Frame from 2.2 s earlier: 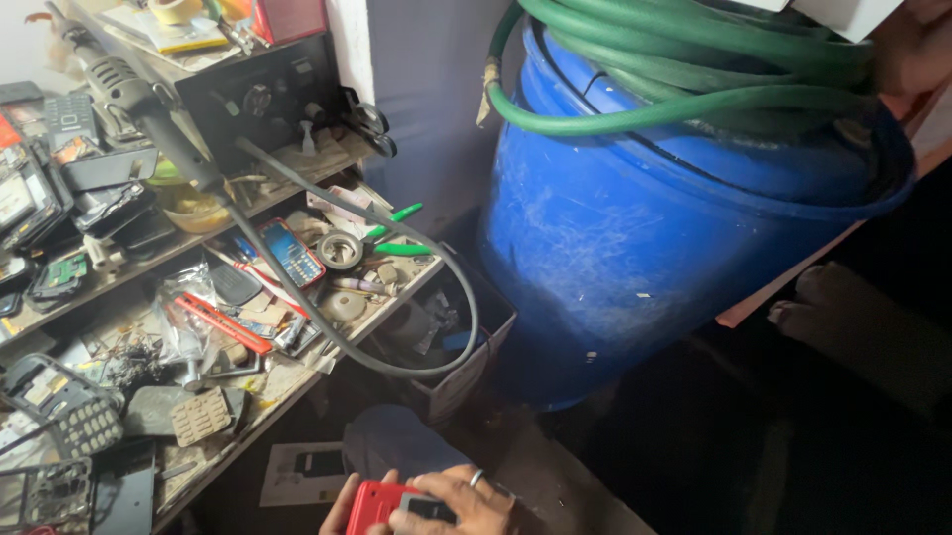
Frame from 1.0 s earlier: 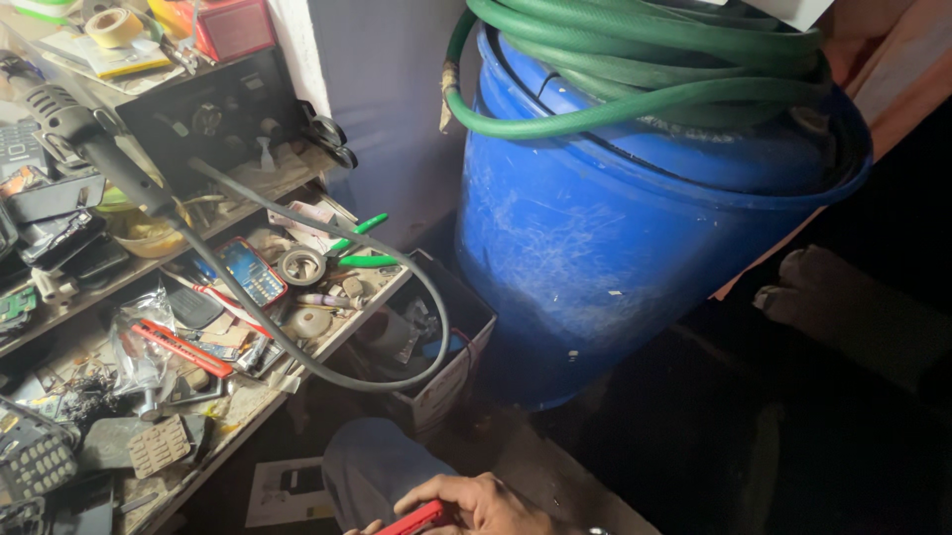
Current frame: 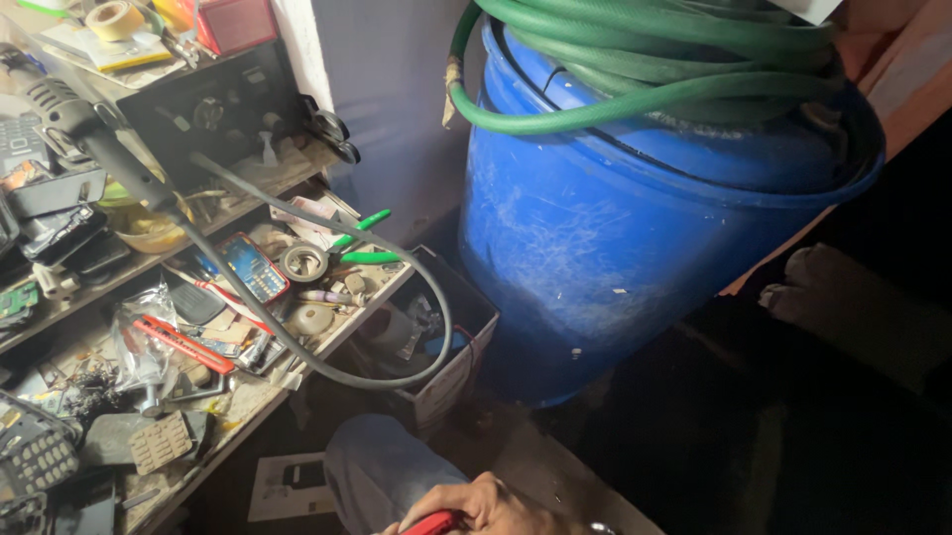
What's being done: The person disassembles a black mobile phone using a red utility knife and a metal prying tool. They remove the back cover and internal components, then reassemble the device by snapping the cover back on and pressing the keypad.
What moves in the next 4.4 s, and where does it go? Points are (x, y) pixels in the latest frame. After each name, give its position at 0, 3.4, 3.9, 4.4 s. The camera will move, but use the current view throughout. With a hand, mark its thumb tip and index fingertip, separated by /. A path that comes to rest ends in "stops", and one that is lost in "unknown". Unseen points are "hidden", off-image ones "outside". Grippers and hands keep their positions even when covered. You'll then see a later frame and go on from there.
left hand: (357, 491)/(361, 483) (410, 534)/outside outside outside/(327, 530)

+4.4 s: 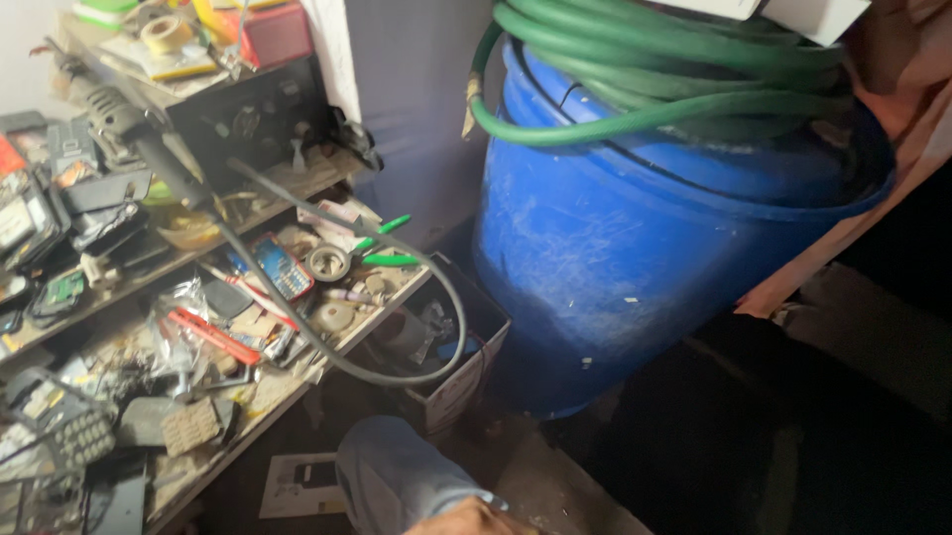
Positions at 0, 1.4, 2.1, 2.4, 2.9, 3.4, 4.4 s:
black and red keypad phone: hidden (357, 515) (360, 511) (357, 513) (354, 517) (352, 517) outside
left hand: (340, 522)/(340, 494) outside/(283, 494) outside/(288, 495) outside/(283, 496) outside/(278, 499) outside/(269, 504) outside/(365, 528)
right hand: (434, 506)/(416, 499) (392, 511)/(378, 521) (394, 511)/(381, 521) (393, 510)/(378, 522) (387, 511)/(374, 526) (386, 508)/(366, 499) (388, 529)/(365, 507)

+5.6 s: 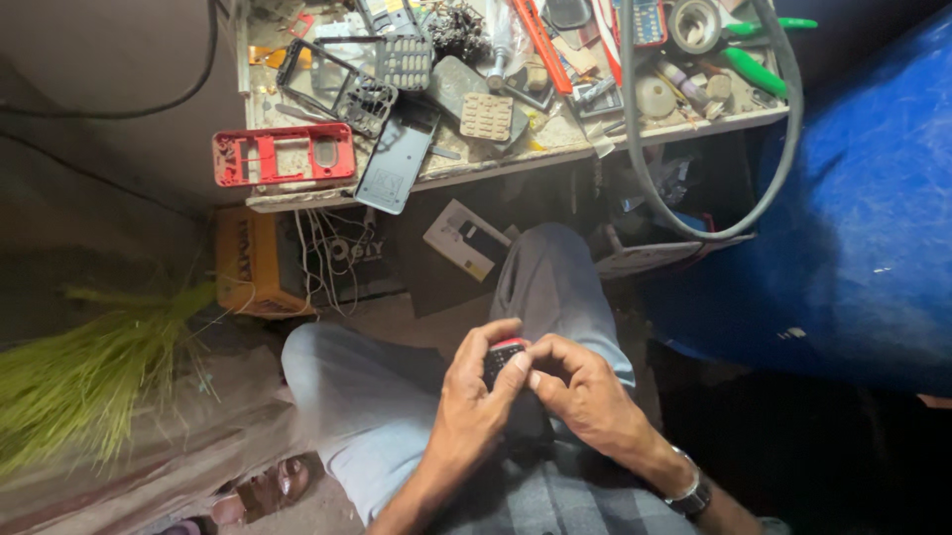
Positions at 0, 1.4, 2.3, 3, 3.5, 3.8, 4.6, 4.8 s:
black and red keypad phone: (510, 374) (514, 396) (509, 388) (511, 386) (535, 373) (537, 375) (537, 380) (534, 382)
left hand: (520, 358)/(510, 329) (471, 356)/(488, 340) (507, 379)/(494, 347) (500, 378)/(486, 346) (516, 379)/(511, 355) (518, 376)/(516, 361) (520, 383)/(514, 366) (520, 386)/(512, 368)
right hand: (526, 379)/(519, 370) (524, 387)/(501, 367) (519, 381)/(503, 359) (516, 383)/(501, 359) (543, 381)/(530, 354) (543, 383)/(532, 357) (542, 385)/(538, 364) (538, 387)/(537, 366)

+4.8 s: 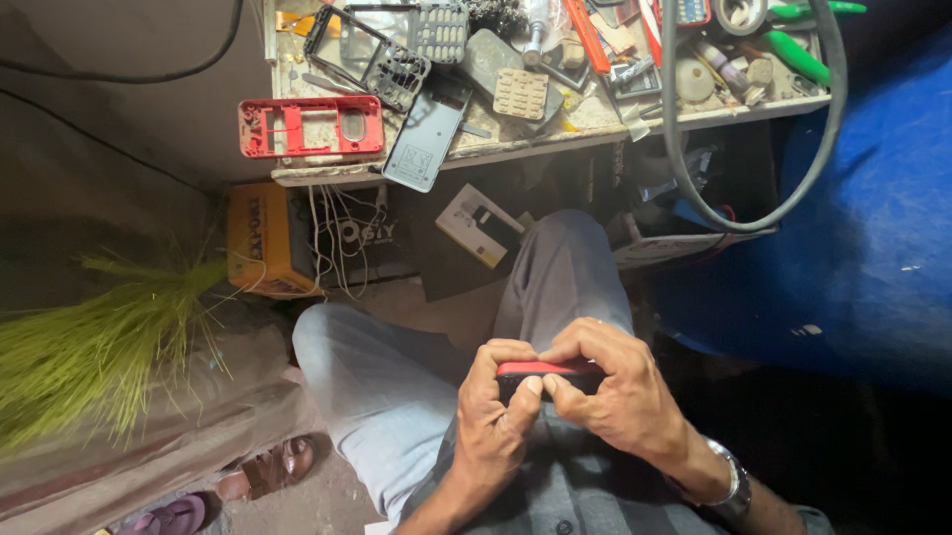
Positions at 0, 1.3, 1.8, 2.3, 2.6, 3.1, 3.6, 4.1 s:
black and red keypad phone: (547, 376) hidden (738, 423) (536, 334) (526, 334) (525, 340) stops
left hand: (533, 379)/(525, 361) (762, 517)/(763, 433) (686, 434)/(693, 393) (518, 367)/(521, 330) (511, 365)/(510, 329) (506, 364)/(511, 339) (504, 371)/(513, 346) (512, 386)/(511, 342)

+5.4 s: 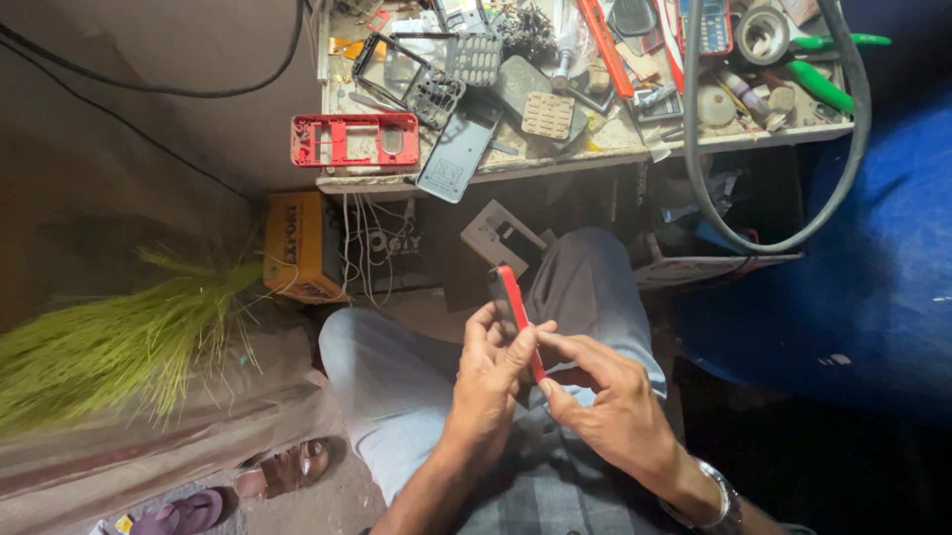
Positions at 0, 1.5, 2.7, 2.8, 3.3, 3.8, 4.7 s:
black and red keypad phone: (518, 324) (471, 364) (417, 327) (412, 330) (424, 311) (428, 320) (421, 326)
dark grey phone back cover: (458, 152) (458, 152) (474, 178) (520, 135) (565, 71) stops
long metal prying tool: hidden (427, 146) (427, 146) (427, 146) (427, 146) (433, 145) (490, 147)
left hand: (525, 333)/(510, 300) (495, 383)/(443, 309) (456, 339)/(386, 280) (452, 341)/(383, 282) (424, 348)/(393, 270) (421, 360)/(395, 278) (415, 361)/(387, 285)
right hand: (542, 387)/(535, 334) (598, 139)/(597, 129) (484, 213)/(481, 196) (534, 165)/(537, 165) (494, 152)/(491, 138) (473, 152)/(478, 146) (493, 159)/(508, 141)

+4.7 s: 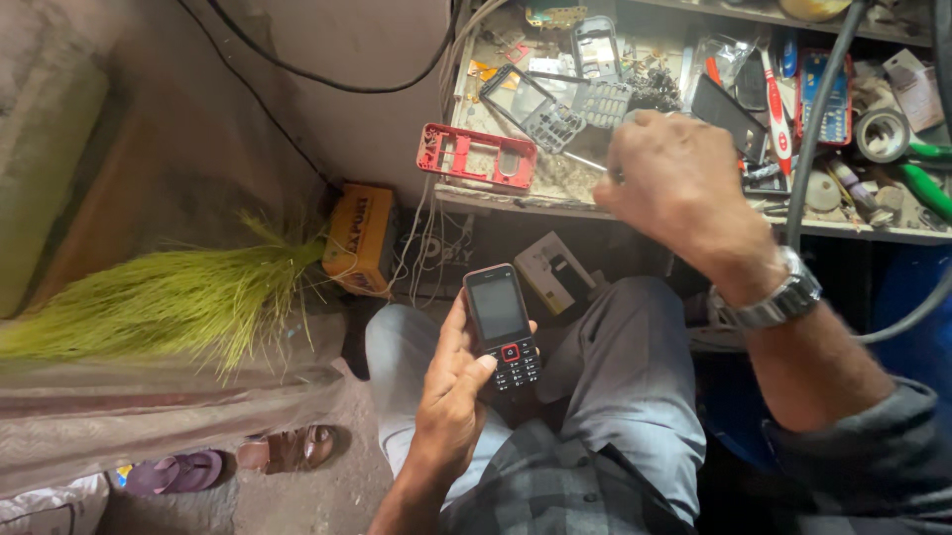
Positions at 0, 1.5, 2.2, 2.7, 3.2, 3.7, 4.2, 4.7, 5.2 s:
black and red keypad phone: (503, 328) (493, 336) (497, 338) (499, 339) (522, 355) (524, 352) (503, 349) (470, 311) (669, 34)
long metal prying tool: (610, 171) (735, 252) (729, 257) (664, 358) (680, 349) (680, 353) (658, 333) (735, 198) (746, 132)
left hand: (493, 361)/(475, 282) (514, 359)/(473, 285) (524, 362)/(477, 288) (512, 330)/(503, 304) (539, 357)/(495, 280) (555, 364)/(490, 285) (531, 357)/(471, 287) (492, 315)/(493, 256) (694, 71)/(701, 27)
right hand: (604, 182)/(622, 168) (758, 324)/(729, 290) (737, 353)/(710, 307) (627, 379)/(617, 372) (604, 334)/(590, 319) (596, 333)/(584, 314) (578, 326)/(565, 315) (707, 208)/(671, 193) (751, 141)/(705, 170)

